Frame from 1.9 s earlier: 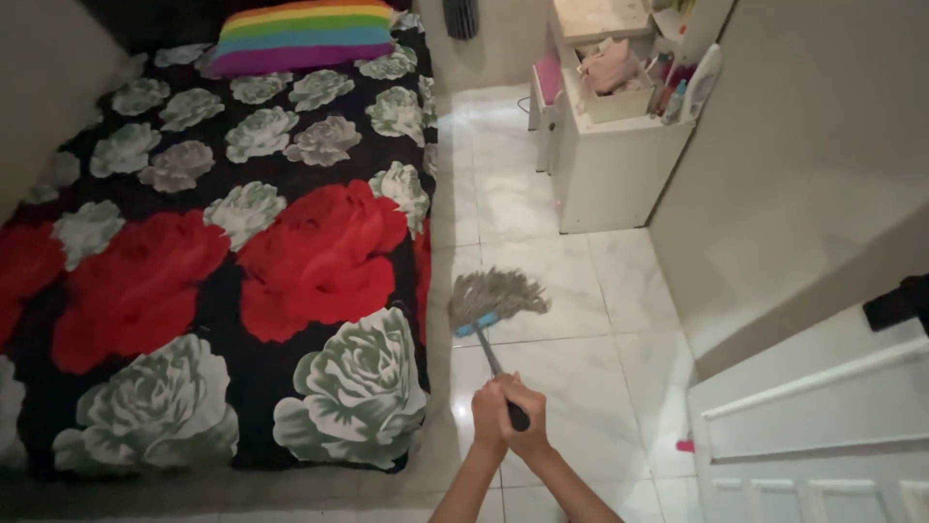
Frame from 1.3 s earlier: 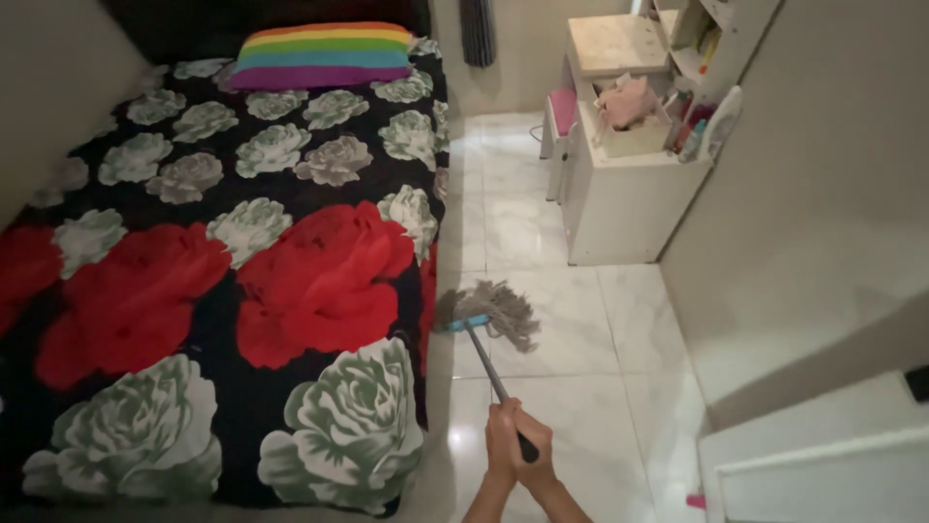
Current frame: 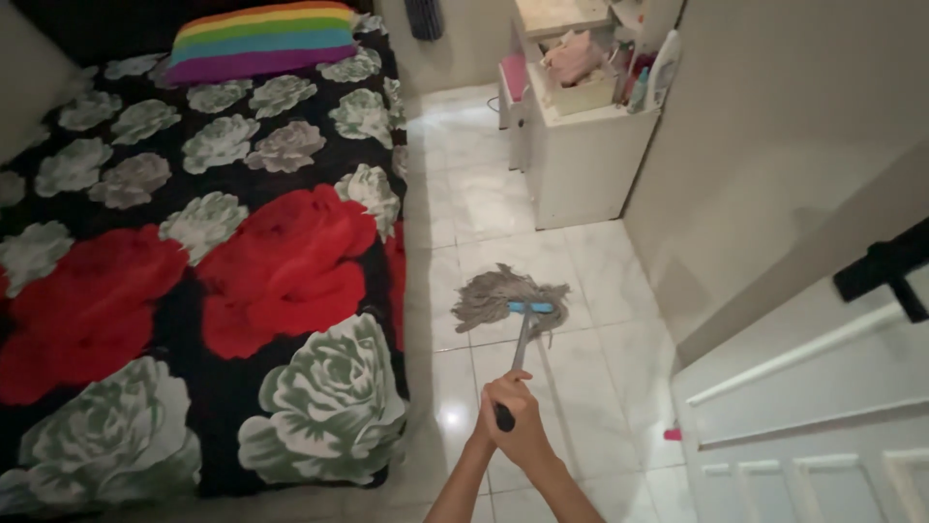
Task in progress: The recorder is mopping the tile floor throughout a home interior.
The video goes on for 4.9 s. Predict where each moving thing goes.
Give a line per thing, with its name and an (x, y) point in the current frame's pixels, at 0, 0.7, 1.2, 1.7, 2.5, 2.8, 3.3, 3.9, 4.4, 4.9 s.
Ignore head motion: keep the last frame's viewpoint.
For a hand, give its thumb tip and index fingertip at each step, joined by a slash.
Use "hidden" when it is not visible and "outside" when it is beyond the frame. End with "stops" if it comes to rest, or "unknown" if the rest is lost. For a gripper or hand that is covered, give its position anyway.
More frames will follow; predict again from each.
grey string mop with blue clamp: (530, 309) (580, 298) (633, 289) (590, 268) (683, 387) (693, 426) (680, 483) outside outside outside
left hand: (522, 393)/(529, 383) (585, 369)/(592, 367) (582, 379)/(607, 372) (619, 372)/(616, 352) (676, 497)/(672, 472) outside outside outside outside outside
right hand: (486, 395)/(492, 401) (573, 374)/(576, 374) (574, 399)/(581, 402) (606, 384)/(604, 378) (644, 511)/(645, 507) outside outside outside outside outside

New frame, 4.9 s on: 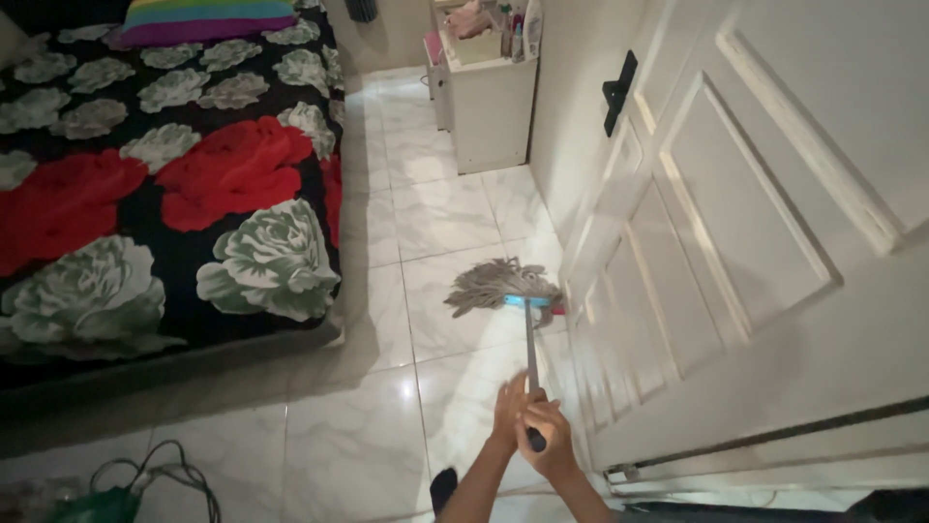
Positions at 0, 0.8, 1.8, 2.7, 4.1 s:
grey string mop with blue clamp: (527, 302) (388, 357) (449, 383) (539, 397) (494, 463)
left hand: (555, 401)/(539, 402) (434, 425)/(430, 420) (531, 436)/(522, 447) (539, 482)/(536, 474) (558, 509)/(556, 503)
right hand: (520, 416)/(527, 423) (395, 443)/(404, 449) (513, 476)/(523, 486) outside outside

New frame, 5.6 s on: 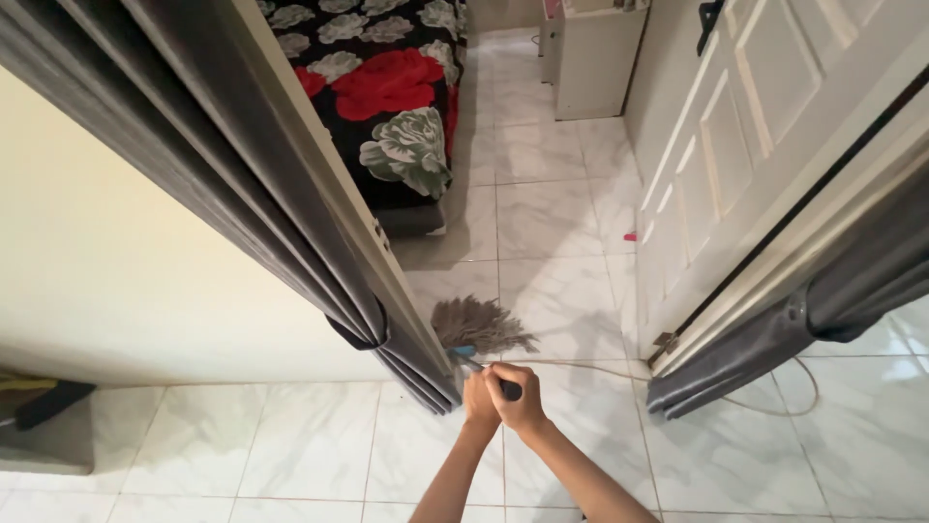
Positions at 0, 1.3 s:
grey string mop with blue clamp: (463, 352) (556, 362)
left hand: (510, 377)/(503, 382) (586, 403)/(578, 394)
right hand: (486, 372)/(489, 377) (559, 381)/(574, 399)

